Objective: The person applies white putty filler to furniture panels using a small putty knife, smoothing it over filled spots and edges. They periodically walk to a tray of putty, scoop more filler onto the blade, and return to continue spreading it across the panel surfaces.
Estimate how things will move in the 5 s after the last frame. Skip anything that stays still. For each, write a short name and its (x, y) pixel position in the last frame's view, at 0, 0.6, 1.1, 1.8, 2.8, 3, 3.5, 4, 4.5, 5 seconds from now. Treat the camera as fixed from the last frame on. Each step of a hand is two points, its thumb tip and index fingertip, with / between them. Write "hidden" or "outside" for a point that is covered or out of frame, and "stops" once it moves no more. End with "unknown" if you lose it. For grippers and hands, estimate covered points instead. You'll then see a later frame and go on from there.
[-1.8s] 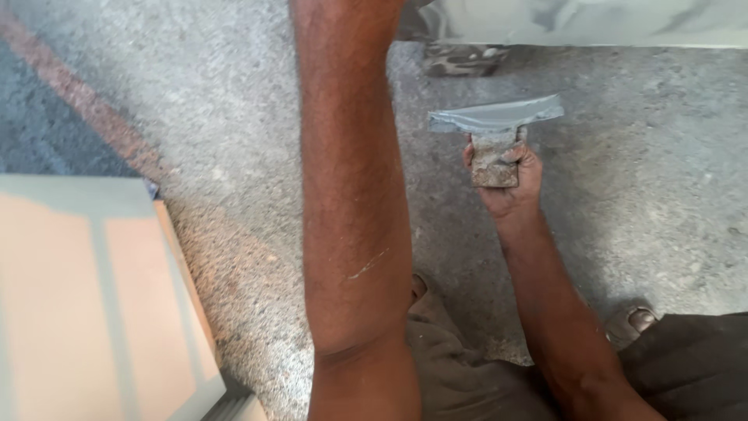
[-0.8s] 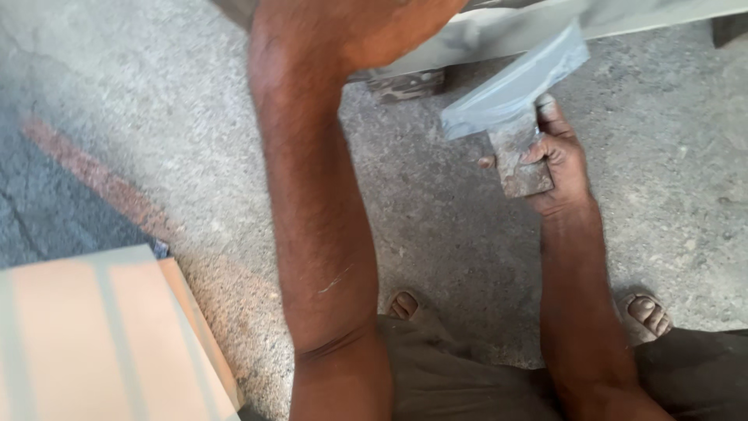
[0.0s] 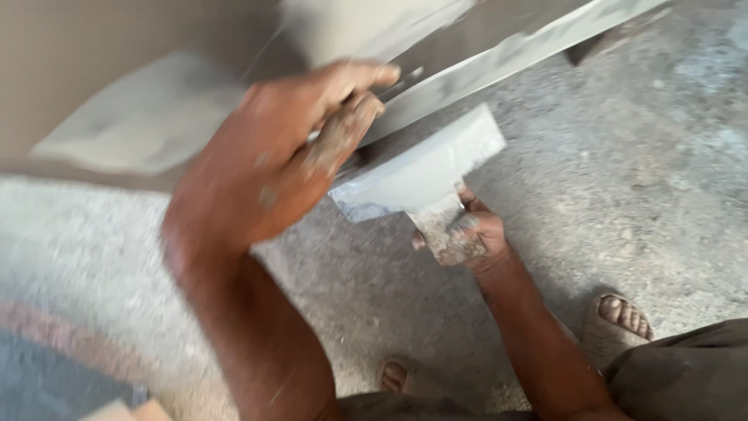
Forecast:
wide T-shaped putty knife: (428, 187) outside hidden hidden hidden hidden hidden hidden hidden outside
left hand: (371, 110)/(392, 74) outside/(667, 127) unknown
right hand: (460, 234)/(445, 176) outside unknown

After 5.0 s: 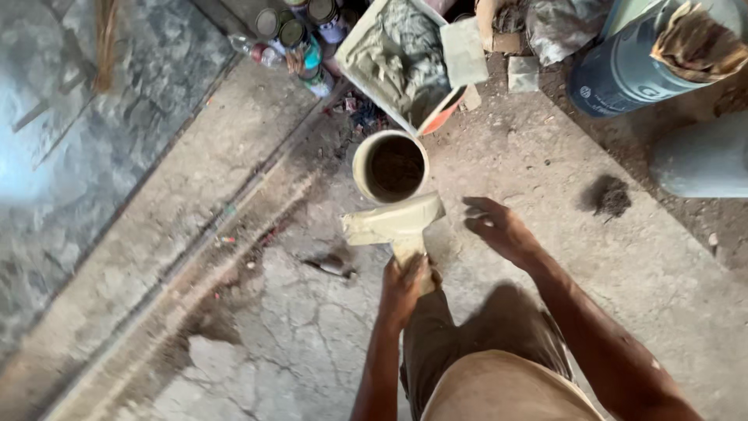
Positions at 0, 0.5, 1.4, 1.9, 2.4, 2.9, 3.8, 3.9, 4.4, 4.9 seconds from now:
wide T-shaped putty knife: (400, 232) (400, 110) (398, 83) (399, 80) (376, 101) (425, 85) (422, 76) (421, 77) (427, 92) (374, 115)
flat rectangular scraper plate: (464, 51) (464, 51) (394, 81) (421, 61) (458, 57) (454, 98) (434, 101) (435, 102) (443, 71) (462, 50)
left hand: (425, 260)/(427, 257) (418, 124)/(421, 131) (405, 106)/(412, 110) (412, 107)/(414, 112) (390, 120)/(391, 126) (431, 103)/(430, 114) (421, 101)/(399, 68) (420, 103)/(399, 67) (417, 125)/(420, 91) (384, 123)/(379, 135)
right hand: (463, 220)/(461, 195) (458, 43)/(502, 14) (412, 90)/(401, 63) (427, 74)/(428, 48) (460, 34)/(493, 28) (459, 78)/(456, 82) (430, 121)/(435, 106) (431, 121)/(437, 106) (452, 79)/(436, 61) (470, 49)/(478, 18)

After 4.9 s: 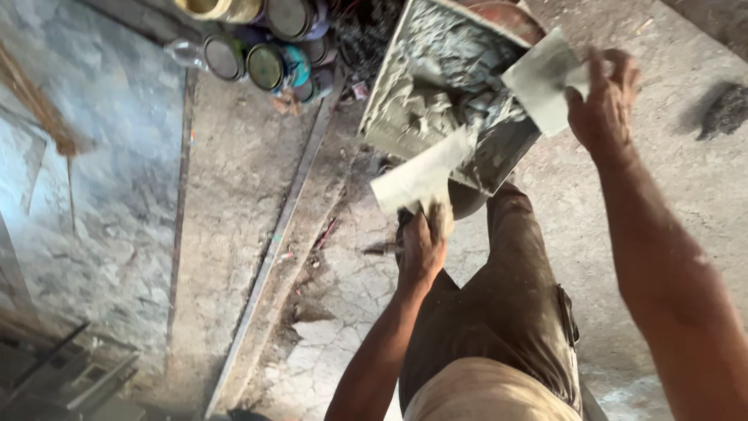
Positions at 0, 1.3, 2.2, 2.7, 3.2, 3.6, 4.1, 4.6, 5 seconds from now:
wide T-shaped putty knife: (425, 179) (392, 163) (430, 155) (411, 150) (421, 157) (414, 161) (426, 161) (440, 185) (404, 309)
flat rectangular scraper plate: (547, 82) (565, 77) stops
left hand: (446, 199)/(438, 198) (298, 122)/(341, 116) (323, 124)/(348, 122) (317, 126)/(353, 124) (322, 135)/(354, 131) (324, 141)/(361, 130) (327, 142)/(363, 132) (326, 220)/(351, 190) (363, 293)/(381, 262)
right hand: (561, 74)/(575, 24) (361, 175)/(368, 114) (405, 160)/(408, 149) (395, 157)/(392, 130) (392, 160)/(398, 152) (401, 178)/(392, 136) (394, 168)/(390, 146) (405, 171)/(400, 163) (401, 310)/(372, 288)

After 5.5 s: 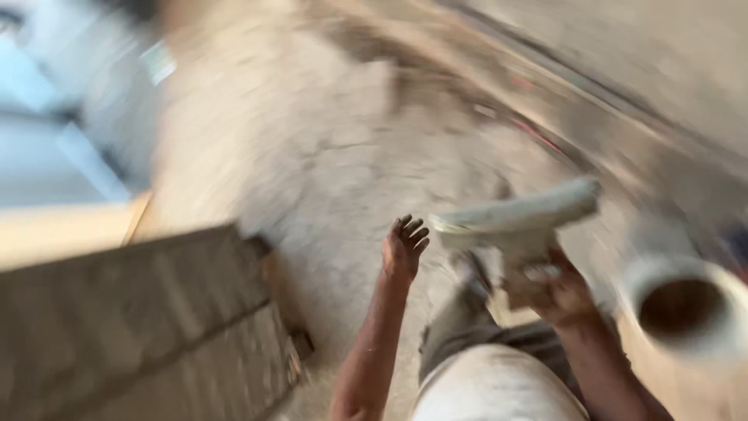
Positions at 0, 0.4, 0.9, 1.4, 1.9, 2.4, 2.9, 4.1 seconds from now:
wide T-shaped putty knife: (521, 232) (362, 170) (150, 125) (20, 124) outside outside outside (6, 315)
left hand: (412, 212)/(420, 203) (280, 185)/(275, 177) (143, 258)/(147, 259) outside outside outside outside outside/(13, 344)
right hand: (528, 260)/(512, 219) (372, 192)/(355, 171) (162, 118)/(153, 121) (33, 113)/(17, 120) outside outside outside/(6, 326) (37, 289)/(39, 292)

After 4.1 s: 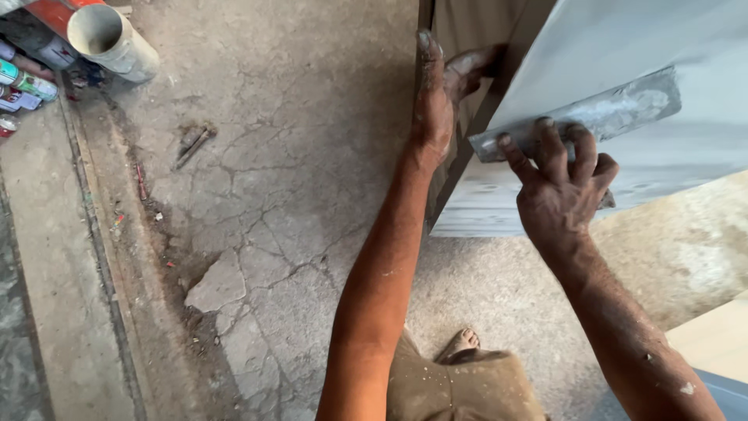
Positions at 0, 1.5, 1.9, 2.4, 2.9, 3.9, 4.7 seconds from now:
wide T-shaped putty knife: (577, 119) hidden (493, 209) (463, 234) (455, 241) (411, 244) (431, 236)
left hand: (426, 45)/(499, 44) (405, 186)/(428, 160) (401, 191)/(432, 170) (399, 198)/(428, 177) (401, 201)/(429, 182) (389, 210)/(420, 191) (369, 188)/(398, 161)

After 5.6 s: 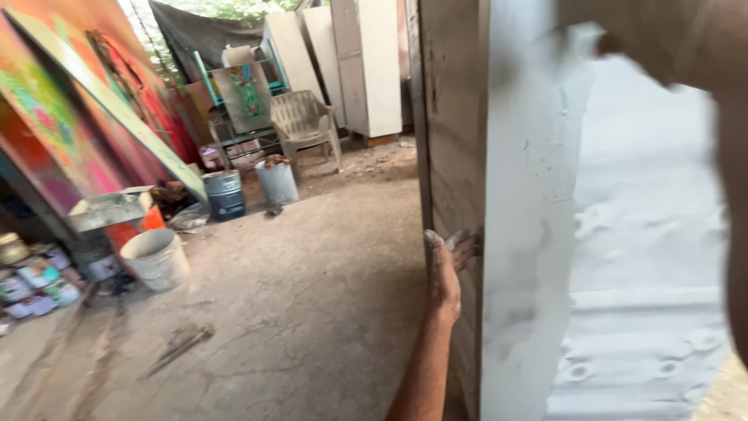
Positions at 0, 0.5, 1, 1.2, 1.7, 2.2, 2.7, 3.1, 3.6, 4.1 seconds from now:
wide T-shaped putty knife: (573, 35) outside (648, 14) (589, 21) (557, 204) (544, 358) outside outside outside (664, 90)
left hand: (430, 235)/(464, 231) (445, 235)/(468, 229) (453, 249)/(454, 250) (450, 254)/(450, 248) (432, 261)/(428, 259) (425, 281)/(454, 262) (415, 341)/(459, 331) (401, 342)/(444, 331) (448, 317)/(472, 301) (434, 230)/(436, 222)
right hand: (600, 7)/outside (742, 85)/outside unknown

